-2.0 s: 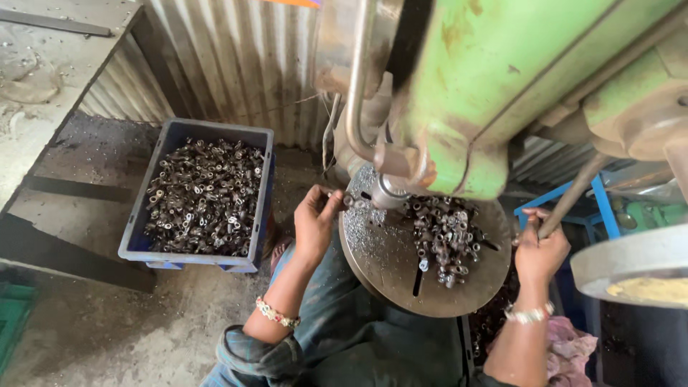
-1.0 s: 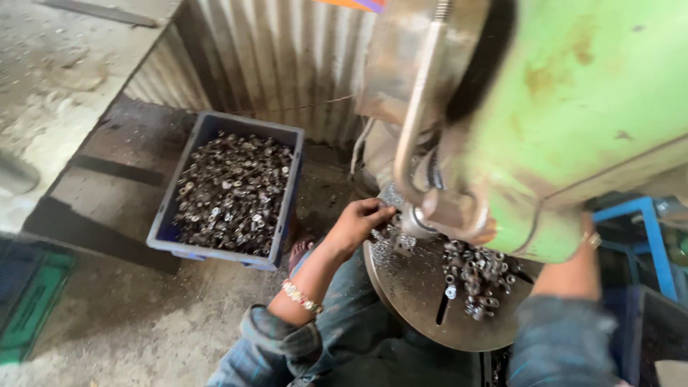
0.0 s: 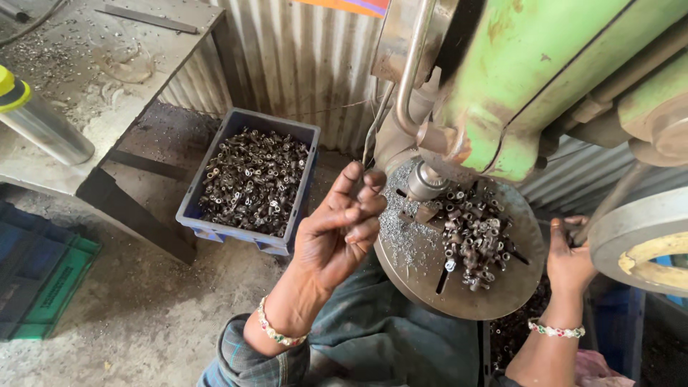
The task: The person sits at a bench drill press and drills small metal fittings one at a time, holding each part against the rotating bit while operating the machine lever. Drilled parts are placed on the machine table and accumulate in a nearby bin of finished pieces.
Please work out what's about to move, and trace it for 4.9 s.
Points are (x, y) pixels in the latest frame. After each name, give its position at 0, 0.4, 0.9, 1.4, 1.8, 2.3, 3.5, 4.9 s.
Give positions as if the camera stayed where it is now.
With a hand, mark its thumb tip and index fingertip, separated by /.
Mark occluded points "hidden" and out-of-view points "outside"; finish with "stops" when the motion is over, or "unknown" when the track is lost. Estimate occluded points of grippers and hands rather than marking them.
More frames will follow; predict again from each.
drill press feed lever: (611, 201) (611, 201) (612, 200) (612, 199) (615, 186) hidden (611, 215) (616, 210)
small metal fittings: hidden hidden hidden hidden hidden (437, 247) (395, 202) (391, 197)
left hand: (352, 214)/(353, 168) (369, 236)/(358, 163) (377, 268)/(374, 172) (372, 270)/(370, 178) (411, 303)/(428, 242) (436, 262)/(447, 252) (397, 206)/(394, 197) (385, 188)/(375, 197)
right hand: (554, 222)/(567, 225) (555, 220)/(570, 222) (555, 221)/(568, 223) (555, 220)/(569, 221) (545, 227)/(556, 222) (544, 225)/(563, 220) (553, 231)/(573, 231) (566, 241)/(561, 237)

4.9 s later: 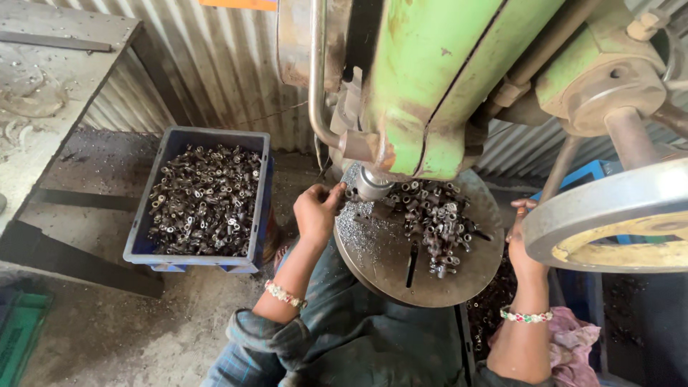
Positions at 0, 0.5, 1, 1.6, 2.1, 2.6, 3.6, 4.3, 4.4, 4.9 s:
drill press feed lever: (559, 172) (555, 179) (550, 186) (552, 174) (553, 164) (553, 179) hidden (550, 184) (552, 182) (582, 245)
small metal fittings: (349, 195) (356, 199) (323, 180) hidden hidden hidden hidden hidden hidden hidden
small metal fittings: hidden hidden hidden (423, 264) (376, 243) (349, 204) (353, 200) (343, 199) (343, 197) hidden
left hand: (342, 186)/(333, 197) (356, 189)/(353, 200) (302, 174)/(310, 181) (423, 276)/(419, 257) (362, 231)/(358, 230) (345, 209)/(343, 202) (350, 199)/(354, 196) (333, 189)/(329, 201) (335, 188)/(329, 200) (319, 214)/(311, 213)
right hand: (520, 209)/(516, 206) (517, 130)/(509, 127) (521, 192)/(510, 189) (529, 213)/(520, 188) (503, 200)/(515, 199) (507, 206)/(522, 202) (516, 110)/(523, 106) (514, 208)/(512, 205) (515, 209)/(513, 206) (509, 150)/(495, 144)

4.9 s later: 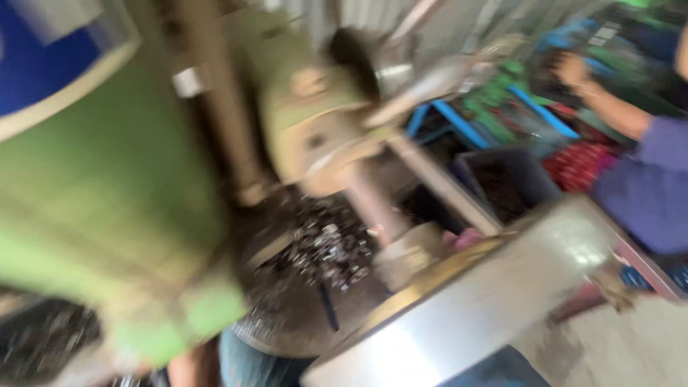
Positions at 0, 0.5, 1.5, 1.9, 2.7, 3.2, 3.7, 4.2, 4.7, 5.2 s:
drill press feed lever: (443, 183) (333, 169) (350, 163) (346, 138) hidden hidden hidden (378, 112) (383, 130) (387, 134)
small metal fittings: hidden hidden hidden (343, 264) (384, 304) (402, 287) (367, 304) (216, 291) (231, 267) (238, 261)
left hand: (215, 303)/(207, 305) (289, 300)/(272, 284) (355, 254)/(352, 225) (338, 269)/(344, 249) (409, 310)/(398, 307) (411, 293)/(407, 280) (370, 307)/(365, 296) (211, 297)/(210, 284) (224, 268)/(231, 259) (235, 262)/(236, 258)
right hand: (344, 137)/(331, 138) (350, 200)/(346, 189) (353, 206)/(360, 193) (354, 201)/(364, 187) unknown

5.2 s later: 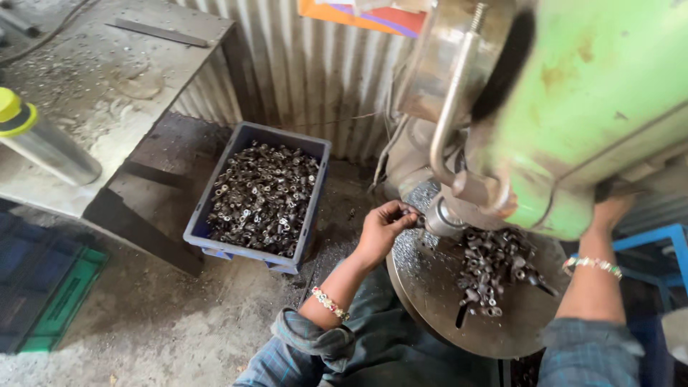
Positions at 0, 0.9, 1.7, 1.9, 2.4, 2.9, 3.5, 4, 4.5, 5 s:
drill press feed lever: (642, 231) (642, 243) (647, 250) (649, 252) (644, 230) (646, 235) (649, 238) (602, 200) (647, 242) (644, 240)
small metal fittings: (415, 218) (409, 221) (419, 220) (321, 182) hidden hidden hidden hidden hidden hidden
small metal fittings: hidden hidden hidden hidden (451, 294) (404, 264) (411, 223) (412, 220) (392, 218) (410, 218)
left hand: (413, 216)/(415, 214) (407, 208)/(401, 220) (412, 203)/(411, 214) (329, 206)/(343, 205) (456, 307)/(452, 294) (401, 251)/(393, 246) (409, 225)/(405, 224) (410, 221)/(413, 215) (393, 211)/(392, 210) (410, 206)/(403, 217)
right hand: (605, 155)/(605, 150) (591, 263)/(585, 260) (589, 198)/(583, 197) (592, 259)/(594, 259) (573, 253)/(591, 252) (579, 249)/(599, 252) (581, 255)/(600, 257) (601, 147)/(608, 144) (591, 256)/(589, 254) (591, 261)/(597, 258)

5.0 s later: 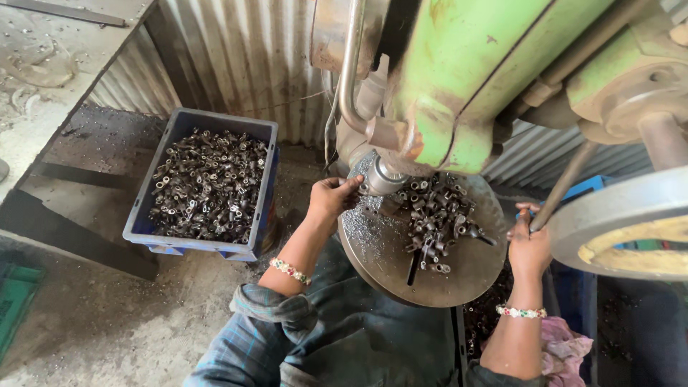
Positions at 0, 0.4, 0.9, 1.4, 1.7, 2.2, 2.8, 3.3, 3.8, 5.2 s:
drill press feed lever: (563, 185) (528, 152) (580, 179) (568, 170) (567, 176) (562, 180) (560, 188) (533, 135) (569, 167) (569, 186)
small metal fittings: (360, 189) (363, 191) (283, 154) hidden hidden hidden hidden hidden hidden hidden
small metal fittings: hidden hidden hidden (404, 237) (385, 229) (352, 193) (359, 192) (356, 189) (351, 187) (313, 160)
left hand: (359, 177)/(354, 189) (366, 181)/(362, 191) (287, 171)/(298, 174) (409, 249)/(406, 238) (386, 228)/(380, 226) (356, 201)/(349, 184) (353, 192)/(361, 180) (354, 192)/(357, 189) (345, 175)/(343, 187) (297, 174)/(305, 175)
right hand: (522, 210)/(527, 207) (523, 120)/(522, 115) (522, 208)/(521, 205) (510, 209)/(529, 203) (510, 206)/(530, 202) (509, 210)/(526, 205) (515, 198)/(531, 195) (521, 116)/(521, 110) (520, 214)/(516, 213) (515, 210)/(511, 202)

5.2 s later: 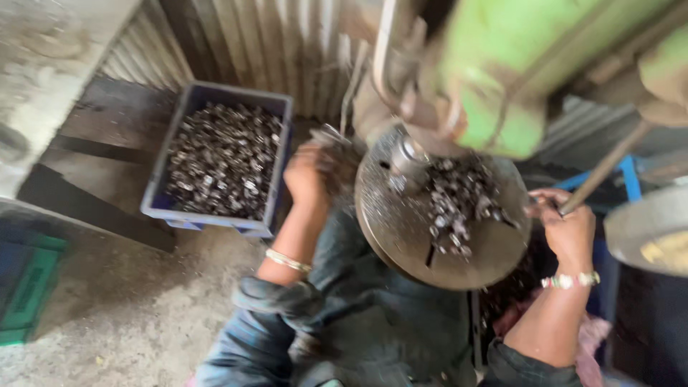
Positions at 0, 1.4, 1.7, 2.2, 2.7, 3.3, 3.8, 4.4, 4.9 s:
drill press feed lever: (604, 169) (600, 173) (604, 176) (604, 175) (604, 169) (583, 141) (599, 164) (563, 142) (609, 169)
small metal fittings: hidden (372, 169) (369, 172) (375, 173) (379, 173) (377, 168) (373, 166) (377, 177) (306, 130)
left hand: (314, 151)/(322, 152) (375, 178)/(372, 164) (374, 184)/(373, 169) (378, 179)/(382, 169) (374, 177)/(377, 173) (370, 165)/(373, 162) (368, 156)/(361, 168) (381, 163)/(378, 170) (297, 153)/(310, 152)
right hand: (542, 193)/(538, 184) (538, 193)/(558, 190) (542, 193)/(559, 192) (544, 191)/(559, 189) (543, 167)/(565, 165) (557, 132)/(552, 125) (550, 194)/(547, 192) (559, 89)/(554, 88) (544, 192)/(545, 187)

